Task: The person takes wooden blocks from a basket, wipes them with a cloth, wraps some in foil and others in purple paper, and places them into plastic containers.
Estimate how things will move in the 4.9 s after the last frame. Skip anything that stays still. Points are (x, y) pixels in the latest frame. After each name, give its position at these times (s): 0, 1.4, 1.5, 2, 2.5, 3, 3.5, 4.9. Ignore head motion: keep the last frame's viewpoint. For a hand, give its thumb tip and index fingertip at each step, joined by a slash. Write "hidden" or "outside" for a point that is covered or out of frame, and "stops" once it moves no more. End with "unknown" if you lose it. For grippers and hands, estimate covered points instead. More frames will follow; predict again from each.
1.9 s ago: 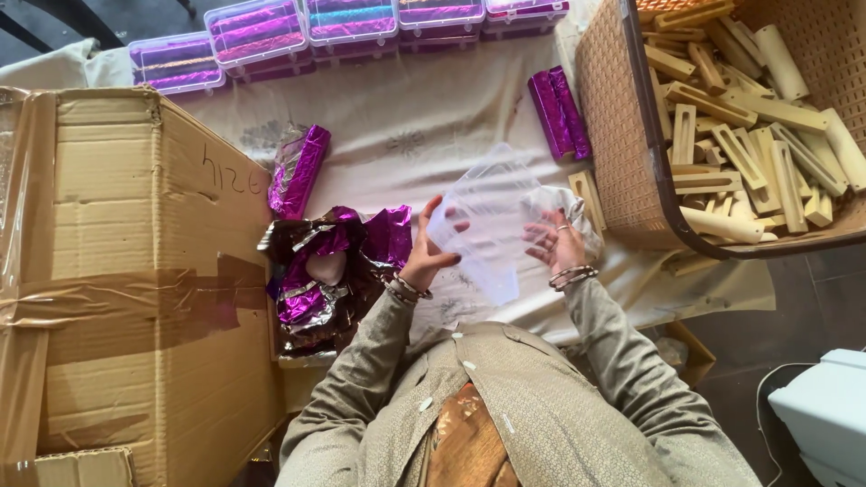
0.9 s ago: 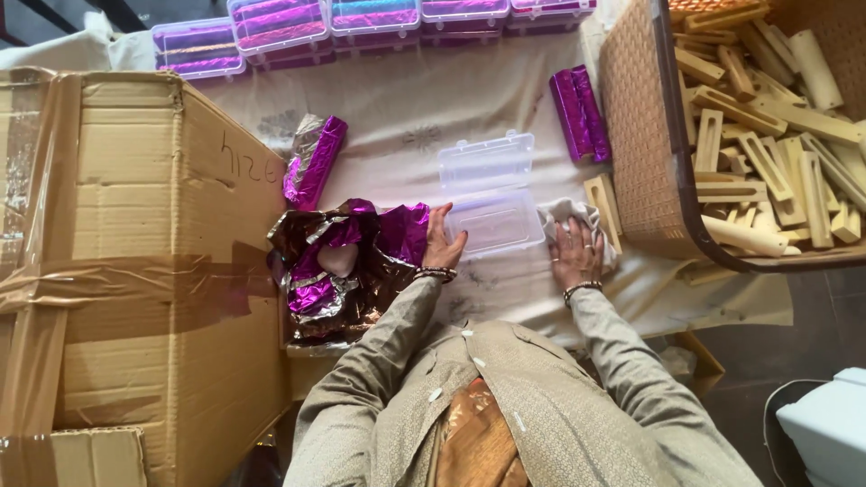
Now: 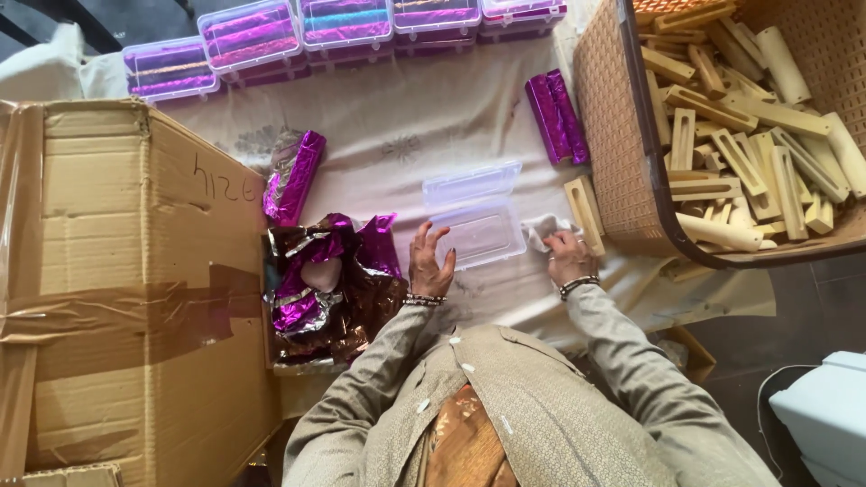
purple foil-wrapped block: (545, 120) (549, 128) (555, 136) (522, 218) (477, 241) (483, 242) (484, 239) (479, 251)
left hand: (450, 252)/(445, 230) (450, 257)/(449, 240) (449, 256)/(448, 241) (445, 244)/(440, 224) (433, 254)/(439, 230) (446, 250)/(450, 242) (449, 249)/(451, 237) (462, 263)/(455, 239)
right hand: (555, 253)/(545, 239) (558, 158)/(568, 152) (567, 168)/(572, 163) (568, 236)/(560, 224) (515, 233)/(505, 225) (518, 235)/(511, 227) (517, 227)/(509, 223) (512, 245)/(503, 238)

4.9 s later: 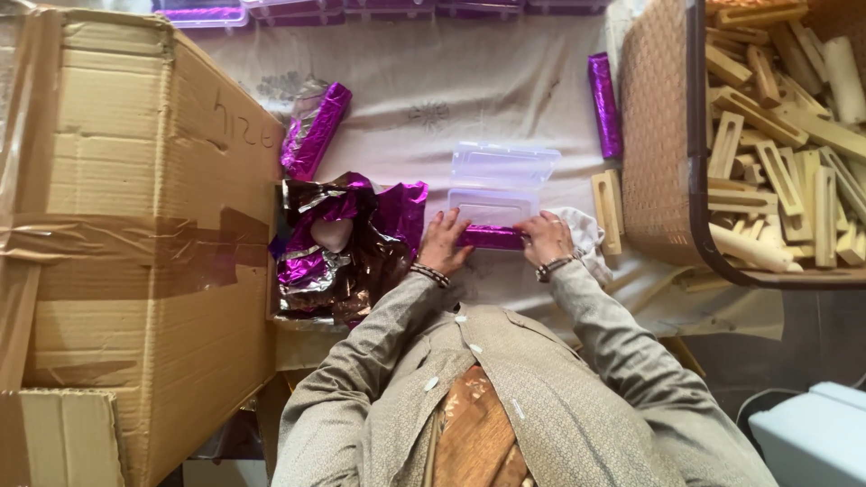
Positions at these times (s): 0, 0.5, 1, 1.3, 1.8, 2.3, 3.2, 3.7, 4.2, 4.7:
purple and silver foil-wrapped block: (315, 130) (321, 126) (332, 114) (351, 111) (449, 206) (510, 214) (486, 232) (492, 230) stops
left hand: (471, 247)/(468, 222) (337, 137)/(326, 120) (336, 139)/(316, 126) (366, 137)/(356, 120) (471, 217)/(461, 201) (432, 215)/(431, 203) (456, 237)/(452, 206) (454, 213)/(456, 207) (460, 219)/(459, 204) (453, 212)/(457, 202)
right hand: (524, 237)/(516, 228) (547, 240)/(544, 232) (552, 242)/(549, 234) (540, 237)/(539, 228) (475, 253)/(485, 217) (549, 233)/(546, 209) (536, 239)/(521, 223) (533, 257)/(526, 216) (531, 224)/(525, 216) (528, 226)/(523, 220)

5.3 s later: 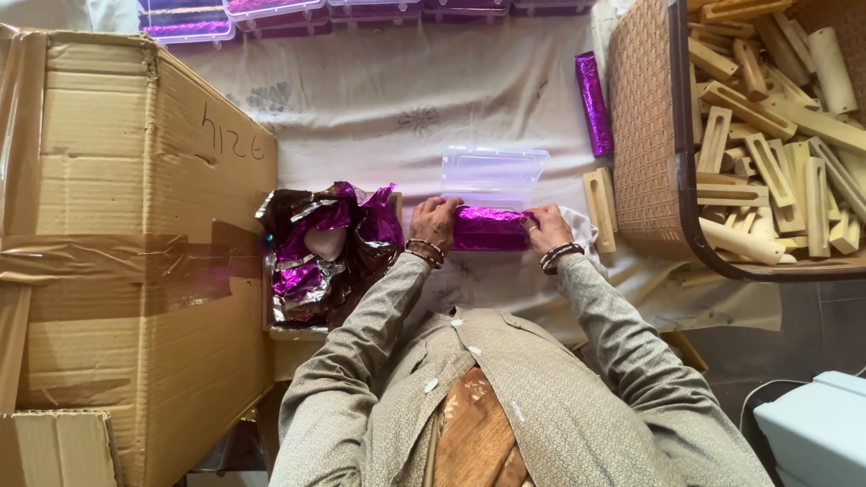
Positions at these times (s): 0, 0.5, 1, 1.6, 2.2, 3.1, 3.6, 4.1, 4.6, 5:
purple foil-wrapped block: (593, 104) (593, 104) (593, 104) (594, 94) (582, 110) (508, 256) (490, 235) (486, 218) stops
left hand: (456, 216)/(460, 198) (450, 213)/(459, 202) (457, 213)/(468, 204) (469, 235)/(468, 214) (466, 235)/(464, 211) (478, 263)/(489, 218) (468, 237)/(461, 223) (460, 223)/(456, 202) (461, 219)/(456, 203) (459, 210)/(456, 205)
right hand: (523, 219)/(524, 214) (520, 225)/(519, 218) (527, 217)/(536, 212) (580, 129)/(591, 110) (579, 135)/(594, 116) (549, 257)/(514, 258) (532, 247)/(518, 232) (516, 226)/(515, 205) (514, 221)/(512, 206) (509, 215)/(511, 205)

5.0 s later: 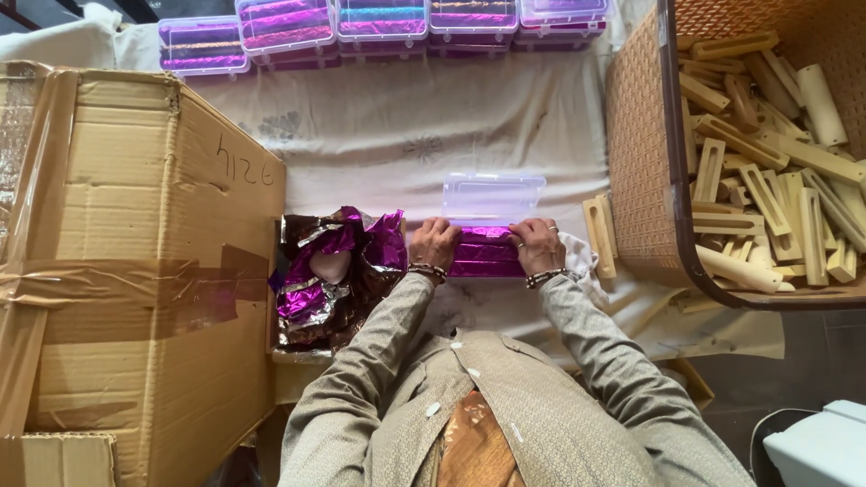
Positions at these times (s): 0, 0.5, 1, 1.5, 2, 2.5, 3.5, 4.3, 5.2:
left hand: (460, 234)/(457, 228) (459, 232)/(457, 230) (454, 230)/(454, 226) (448, 203)/(429, 181) (447, 211)/(449, 207) (455, 235)/(450, 221) (456, 262)/(438, 239) (456, 265)/(439, 243) (469, 269)/(447, 244)
right hand: (509, 239)/(511, 229) (523, 244)/(530, 233) (701, 364)/(685, 368) (537, 238)/(543, 228) (516, 236)/(527, 230) (556, 232)/(542, 230) (526, 258)/(534, 247) (560, 253)/(554, 244) (529, 264)/(528, 257)

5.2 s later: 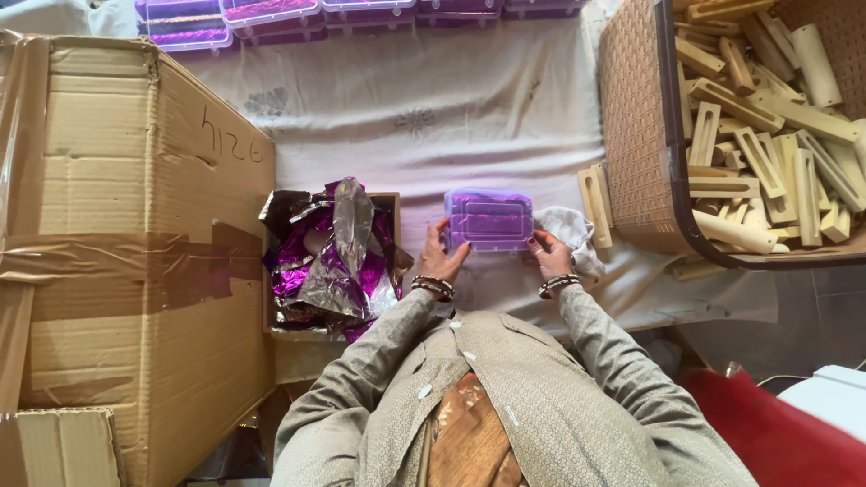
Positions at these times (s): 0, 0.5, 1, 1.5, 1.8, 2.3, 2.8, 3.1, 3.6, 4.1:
clear plastic hinged container: (489, 221) (486, 215) (414, 126) (414, 141) (412, 131) (316, 61) (140, 8) (155, 17) (159, 12) (155, 0)
purple foil-wrapped block: (489, 237) (485, 231) (414, 147) (412, 161) (410, 150) (314, 81) (149, 25) (159, 32) (161, 27) (157, 15)
purple and silver foil-wrapped block: (489, 222) (485, 215) (413, 128) (412, 142) (410, 131) (315, 60) (140, 9) (155, 17) (159, 14) (155, 1)
purple foil-wrapped block: (489, 207) (487, 200) (411, 107) (411, 122) (411, 110) (314, 38) outside (151, 3) outside outside
left hand: (467, 244)/(444, 220) (464, 231)/(440, 212) (369, 156)/(363, 144) (365, 165)/(371, 163) (389, 162)/(378, 157) (325, 90)/(300, 96) (151, 18)/(144, 52) (155, 28)/(150, 63) (179, 26)/(163, 60) (333, 60)/(308, 49)
right hand: (527, 237)/(525, 231) (531, 232)/(527, 229) (463, 201)/(462, 193) (490, 149)/(467, 141) (459, 152)/(454, 145) (405, 187)/(406, 154) (396, 190)/(391, 152) (392, 187)/(387, 149) (388, 186)/(384, 150) (391, 194)/(386, 157)

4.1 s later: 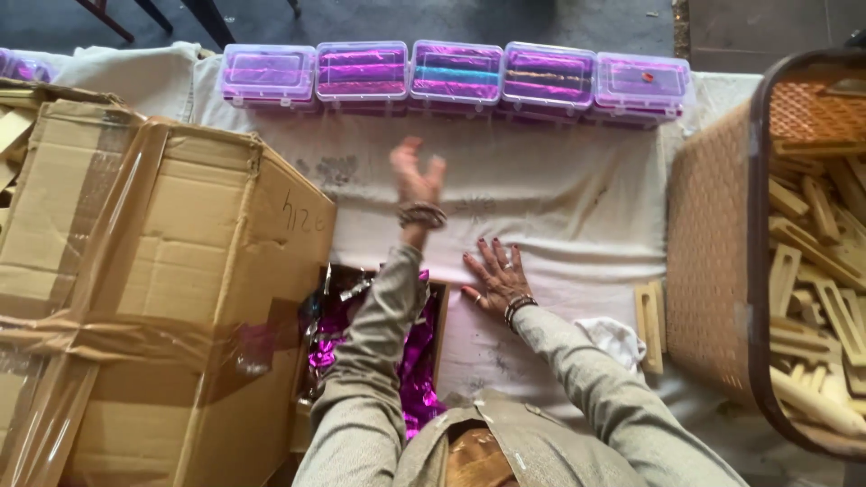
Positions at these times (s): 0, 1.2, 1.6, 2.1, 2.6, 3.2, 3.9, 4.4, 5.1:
left hand: (437, 159)/(413, 143) (298, 90)/(280, 59) (291, 103)/(281, 77) (292, 95)/(287, 77) (297, 78)/(297, 82) (301, 89)/(293, 86) (297, 94)/(288, 88) stops
right hand: (462, 289)/(464, 251) (478, 299)/(477, 265) stops

